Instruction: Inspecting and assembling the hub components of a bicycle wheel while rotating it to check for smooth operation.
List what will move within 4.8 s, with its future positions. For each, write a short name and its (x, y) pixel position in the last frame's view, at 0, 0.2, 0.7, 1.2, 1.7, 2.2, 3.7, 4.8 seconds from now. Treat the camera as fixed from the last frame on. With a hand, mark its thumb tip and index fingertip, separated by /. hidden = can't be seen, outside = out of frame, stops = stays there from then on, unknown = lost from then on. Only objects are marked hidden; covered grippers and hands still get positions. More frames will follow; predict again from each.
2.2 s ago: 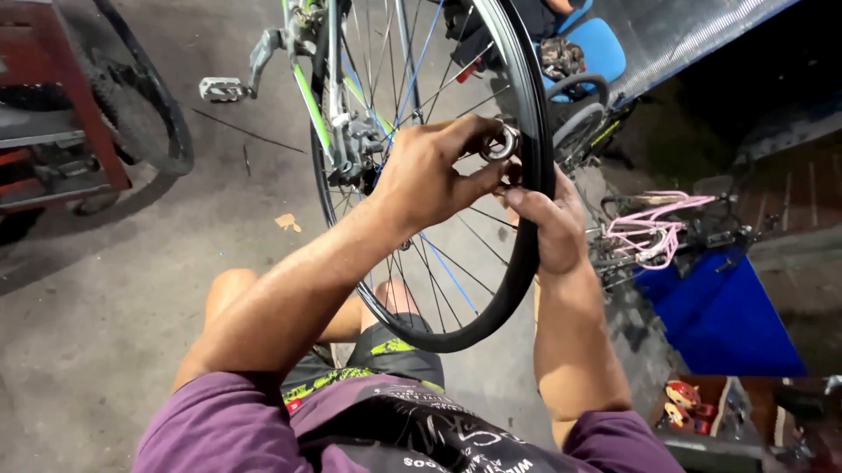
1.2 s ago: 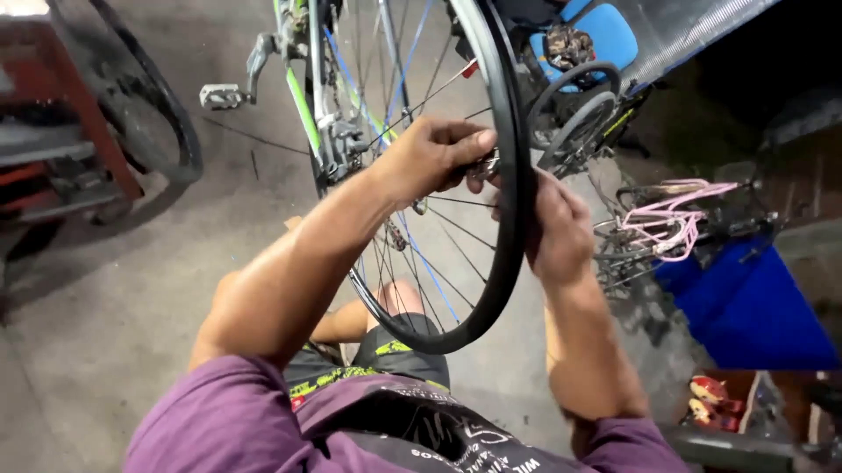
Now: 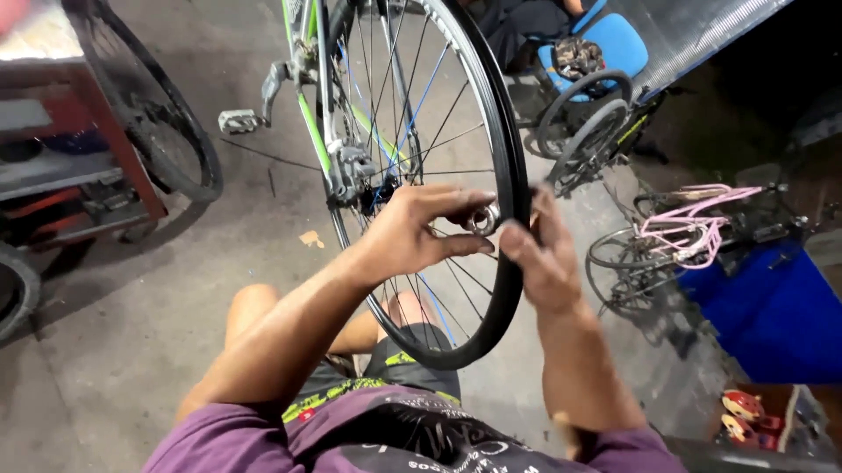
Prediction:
round silver spoke wrench: (483, 219) (462, 213) (485, 159) (481, 162) (480, 173) (480, 179) (483, 165) (423, 160)
left hand: (494, 247)/(497, 206) (479, 228)/(479, 186) (484, 182)/(476, 147) (472, 162)/(477, 147) (483, 163)/(482, 160) (486, 176)/(486, 191) (480, 198)/(458, 178) (437, 173)/(417, 167)
right hand: (502, 224)/(502, 186) (483, 205)/(479, 149) (478, 214)/(483, 165) (482, 226)/(498, 163) (475, 186)/(484, 149) (503, 189)/(490, 196) (478, 237)/(500, 164) (475, 268)/(486, 214)

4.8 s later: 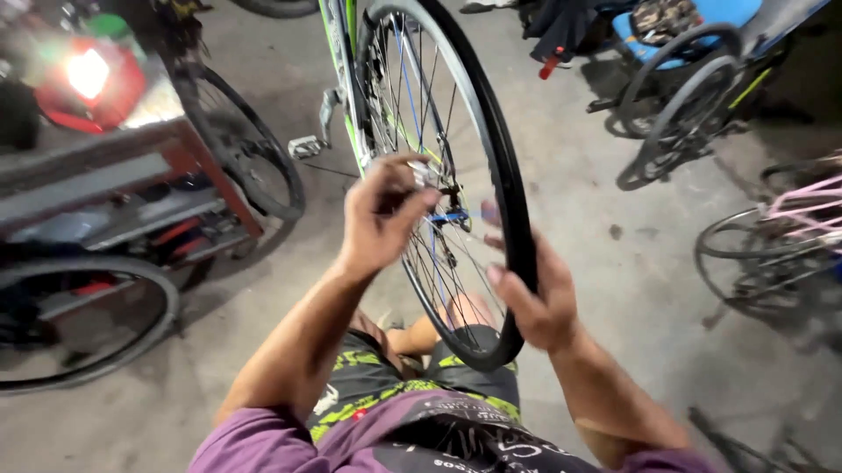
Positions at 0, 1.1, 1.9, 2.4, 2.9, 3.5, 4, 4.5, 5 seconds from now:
black-rimmed bicycle wheel: (445, 184) (424, 198) (409, 201) (406, 200) (407, 202) (462, 188) (470, 187) (421, 195) (453, 186)
round silver spoke wrench: (424, 175) hidden hidden hidden hidden hidden hidden hidden (372, 99)
left hand: (438, 186)/(421, 182) (365, 23)/(358, 20) (362, 27)/(355, 19) (361, 27)/(355, 17) (363, 31)/(355, 18) (360, 22)/(353, 22) (361, 25)/(354, 22) (361, 16)/(352, 10) (382, 90)/(378, 92)
right hand: (491, 275)/(500, 219) (451, 361)/(457, 354) (451, 351)/(454, 322) (451, 352)/(454, 321) (452, 351)/(456, 319) (520, 366)/(527, 311) (524, 333)/(510, 320) (462, 362)/(467, 353) (505, 266)/(501, 245)

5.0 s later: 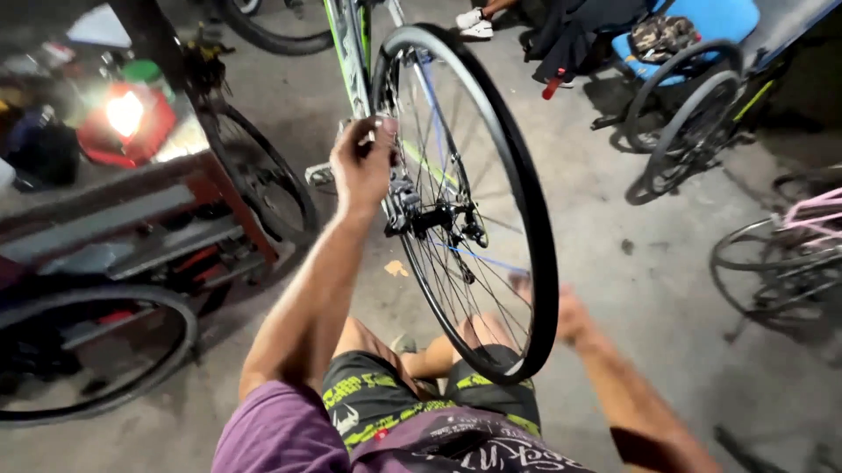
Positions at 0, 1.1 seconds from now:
black-rimmed bicycle wheel: (460, 208) (437, 214)
round silver spoke wrench: (382, 129) (474, 196)
left hand: (391, 120)/(387, 122) (488, 212)/(472, 192)
right hand: (516, 285)/(510, 264) (512, 235)/(510, 179)

